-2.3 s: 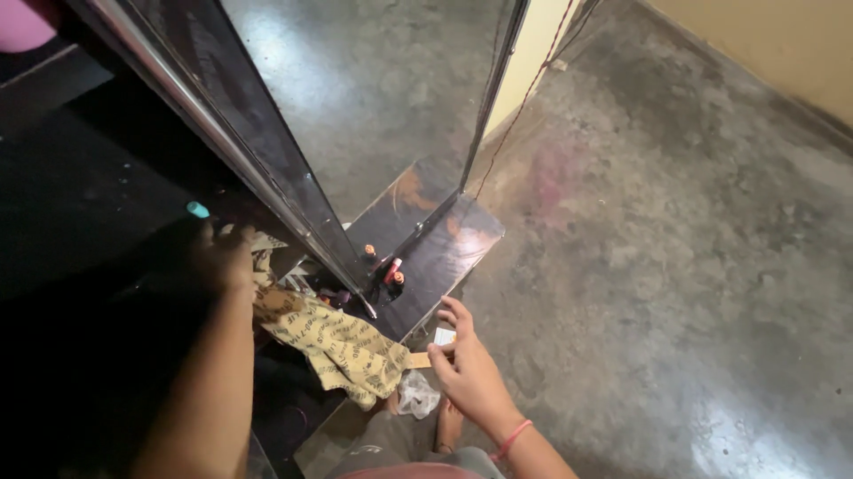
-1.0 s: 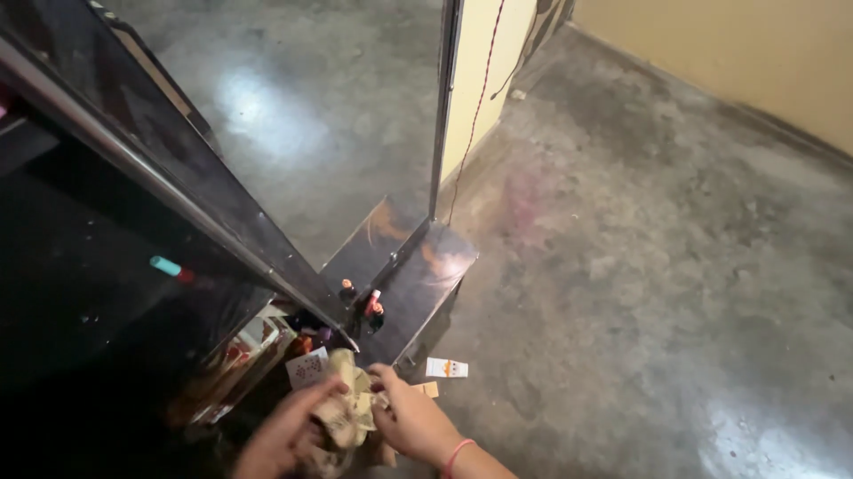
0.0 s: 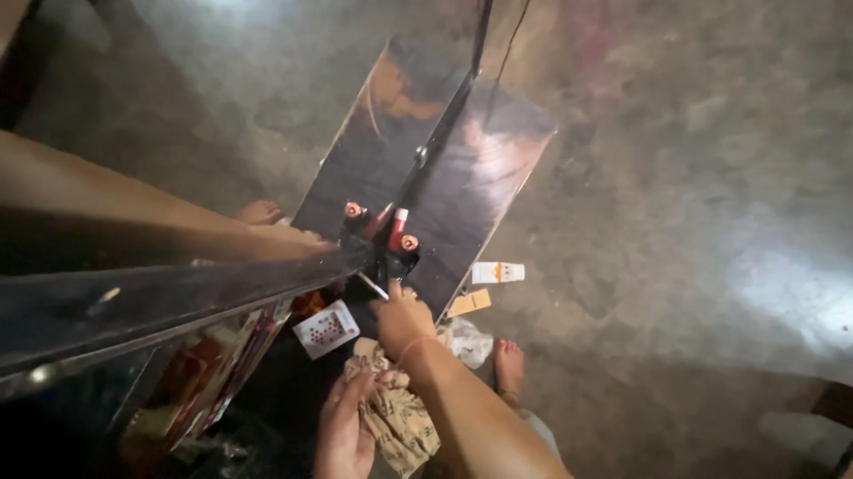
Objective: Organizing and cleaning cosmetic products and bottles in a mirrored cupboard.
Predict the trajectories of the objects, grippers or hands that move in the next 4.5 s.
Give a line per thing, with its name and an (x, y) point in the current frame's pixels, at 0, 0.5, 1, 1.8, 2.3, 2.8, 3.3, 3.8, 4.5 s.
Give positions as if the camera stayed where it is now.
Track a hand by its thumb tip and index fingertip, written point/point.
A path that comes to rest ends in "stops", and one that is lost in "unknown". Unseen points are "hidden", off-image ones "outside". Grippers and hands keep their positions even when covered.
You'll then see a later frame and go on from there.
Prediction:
beige printed cloth: (393, 415) (395, 402) (420, 421) outside outside outside (304, 468) (302, 472) (309, 475)
slim silver cosmetic tube: (375, 287) (378, 376) (417, 457) outside outside outside (133, 341) (165, 347) (208, 356)
left hand: (363, 374)/(367, 364) (341, 394)/(336, 379) (366, 398)/(398, 378) outside outside outside (145, 341)/(143, 343) (144, 314)/(119, 311) (170, 346)/(107, 325)
right hand: (382, 323)/(371, 306) (390, 396)/(391, 371) outside/(421, 472) outside outside outside outside outside outside

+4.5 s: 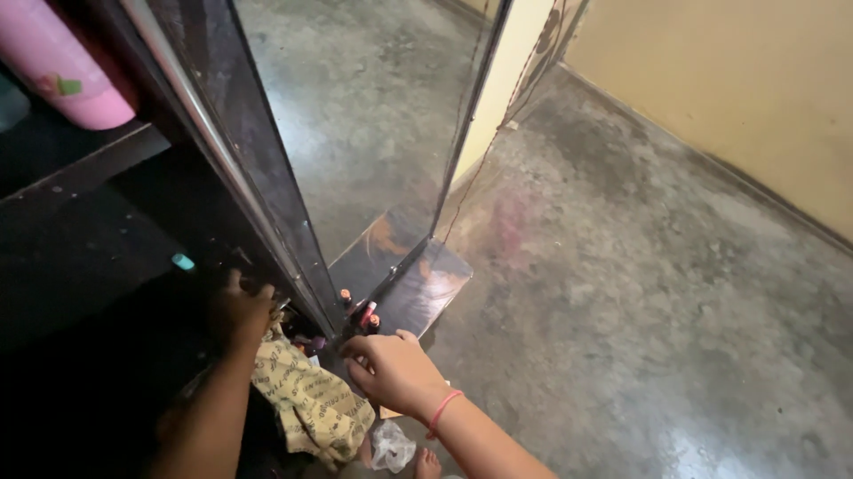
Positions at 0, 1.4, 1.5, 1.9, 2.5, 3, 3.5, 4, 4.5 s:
beige printed cloth: (309, 397) (310, 399) (314, 397) (323, 387) (328, 384) (324, 386) stops
slim silver cosmetic tube: (279, 307) (254, 278) (250, 275) hidden hidden hidden hidden hidden hidden
left hand: (273, 289)/(243, 272) (254, 293)/(240, 277) (256, 286)/(238, 269) (267, 266)/(229, 240) (275, 269)/(232, 255) (269, 274)/(225, 264) (264, 266)/(244, 253) (273, 291)/(259, 268) (261, 271)/(234, 259)
right hand: (351, 366)/(345, 358) (389, 395)/(380, 387) (390, 397)/(382, 388) (392, 394)/(383, 387) (393, 394)/(384, 387) (393, 398)/(385, 389) (393, 401)/(384, 394) (393, 402)/(388, 395) (397, 404)/(390, 398)

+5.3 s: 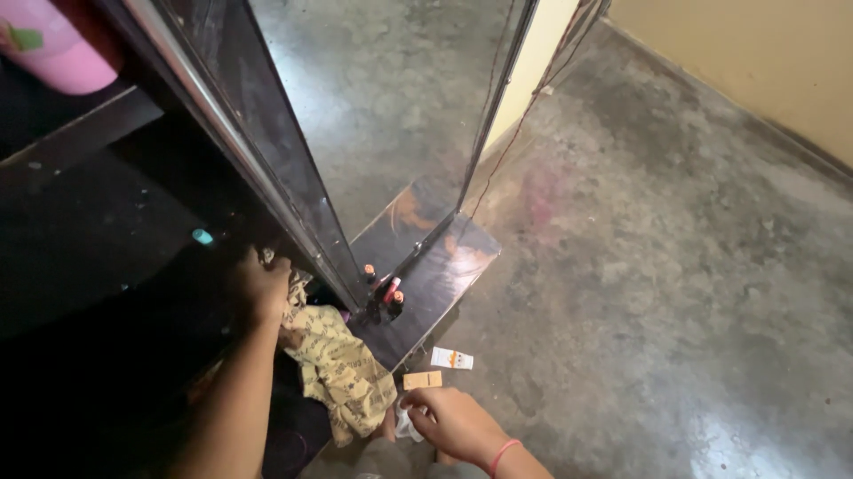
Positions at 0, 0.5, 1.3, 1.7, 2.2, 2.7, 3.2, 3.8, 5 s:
beige printed cloth: (336, 370) (333, 365) (342, 360) (362, 368) (378, 375) (378, 353) (458, 371) (540, 377) (385, 455)
dark bottle with copper cap: (397, 301) (397, 301) (397, 301) (397, 301) (395, 314) (392, 332) (443, 326) hidden (301, 341)
left hand: (288, 262)/(256, 246) (284, 260)/(246, 242) (284, 265)/(286, 276) unknown
right hand: (413, 415)/(405, 409) (418, 415)/(410, 408) (424, 411)/(414, 404) (415, 370)/(408, 369) (412, 302)/(403, 277) (408, 315)/(408, 314) (476, 338)/(480, 323) (518, 397)/(521, 366) (304, 387)/(311, 350)

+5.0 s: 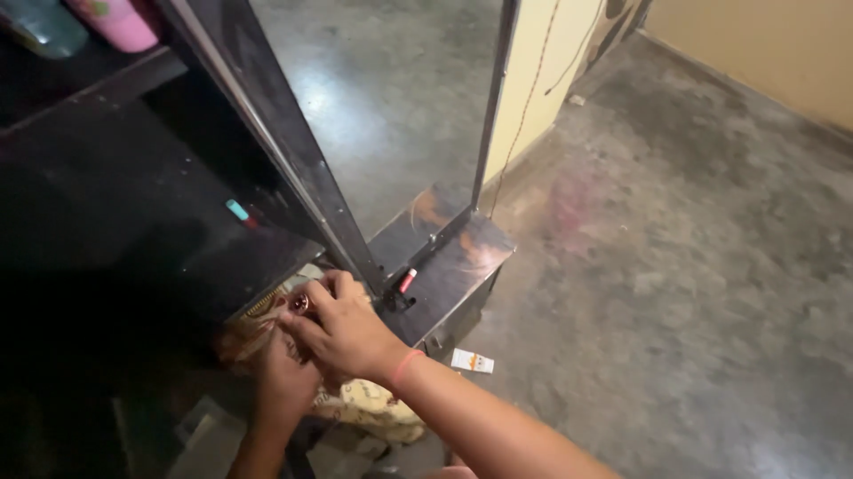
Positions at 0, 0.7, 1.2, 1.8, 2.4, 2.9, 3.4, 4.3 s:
beige printed cloth: (363, 403) (297, 363) (293, 354) (287, 350) (352, 353) (380, 332) (387, 329) (476, 243)
dark bottle with copper cap: (301, 305) (217, 249) (216, 238) (214, 234) (214, 234) hidden hidden hidden
red tube with white cap: (407, 281) (407, 281) (407, 281) (407, 281) (407, 281) (407, 281) (421, 277) (459, 268)
left hand: (327, 338)/(315, 314) (235, 250)/(224, 252) (232, 245)/(220, 239) (226, 257)/(232, 265) (337, 329)/(353, 333) (381, 310)/(381, 312) (383, 303)/(382, 307) (461, 254)/(469, 249)
right hand: (287, 324)/(298, 298) (212, 285)/(220, 238) (227, 283)/(228, 249) (259, 293)/(258, 263) (366, 352)/(370, 337) (399, 297)/(398, 282) (404, 274)/(405, 274) (473, 257)/(455, 259)

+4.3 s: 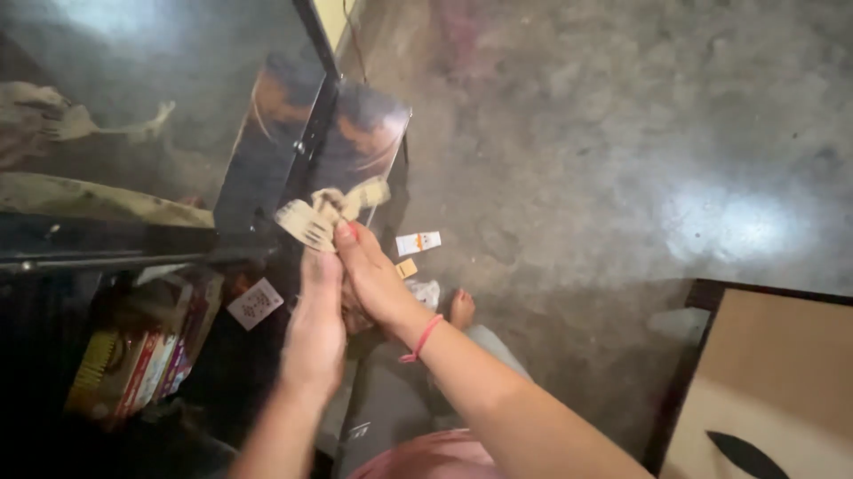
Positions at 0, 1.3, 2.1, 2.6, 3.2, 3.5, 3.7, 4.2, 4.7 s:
beige printed cloth: (333, 220) (367, 401) (408, 347) (411, 363) (384, 406) (388, 385) (362, 403) (146, 430) (214, 378)
red tube with white cap: (345, 232) (362, 329) (471, 338) (444, 343) (420, 372) (442, 337) (364, 326) outside outside
left hand: (314, 257)/(331, 228) (332, 272)/(362, 285) (420, 295)/(445, 302) (416, 356)/(437, 303) (376, 297)/(395, 343) (355, 291)/(383, 342) (324, 329)/(336, 322) (14, 409)/(25, 404) (11, 337)/outside
right hand: (344, 233)/(325, 239) (360, 394)/(359, 367) (463, 373)/(474, 341) (440, 375)/(447, 347) (412, 393)/(415, 356) (409, 351)/(423, 314) (340, 351)/(351, 304) outside/(21, 471) (249, 420)/(234, 376)

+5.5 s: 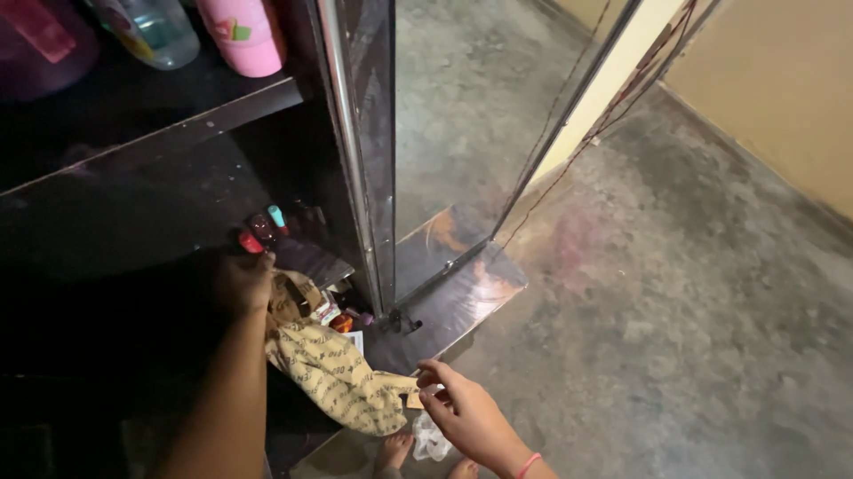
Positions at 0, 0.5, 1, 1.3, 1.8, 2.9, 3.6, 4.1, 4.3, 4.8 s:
beige printed cloth: (333, 370) (386, 406) (412, 394) (373, 382) (374, 397) (615, 291) (681, 310) (542, 412) (546, 428) (393, 416)
white card of red bindis: (353, 342) (353, 342) (353, 342) (353, 342) (358, 338) (621, 334) (630, 345) (608, 365) (602, 355) (355, 308)
left hand: (272, 255)/(257, 266) (407, 387)/(409, 404) (382, 362)/(382, 368) (353, 334)/(327, 334) (359, 346)/(344, 351) (636, 369)/(650, 331) (682, 386)/(692, 355) (559, 296)/(582, 306) (545, 328)/(574, 355) (349, 338)/(366, 343)
right hand: (425, 396)/(422, 366) (440, 418)/(437, 395) (434, 406)/(428, 405) (451, 404)/(444, 404) (452, 397)/(447, 396) (623, 352)/(601, 326) (632, 365)/(603, 336) (633, 366)/(604, 346) (630, 356)/(603, 340) (383, 367)/(388, 319)

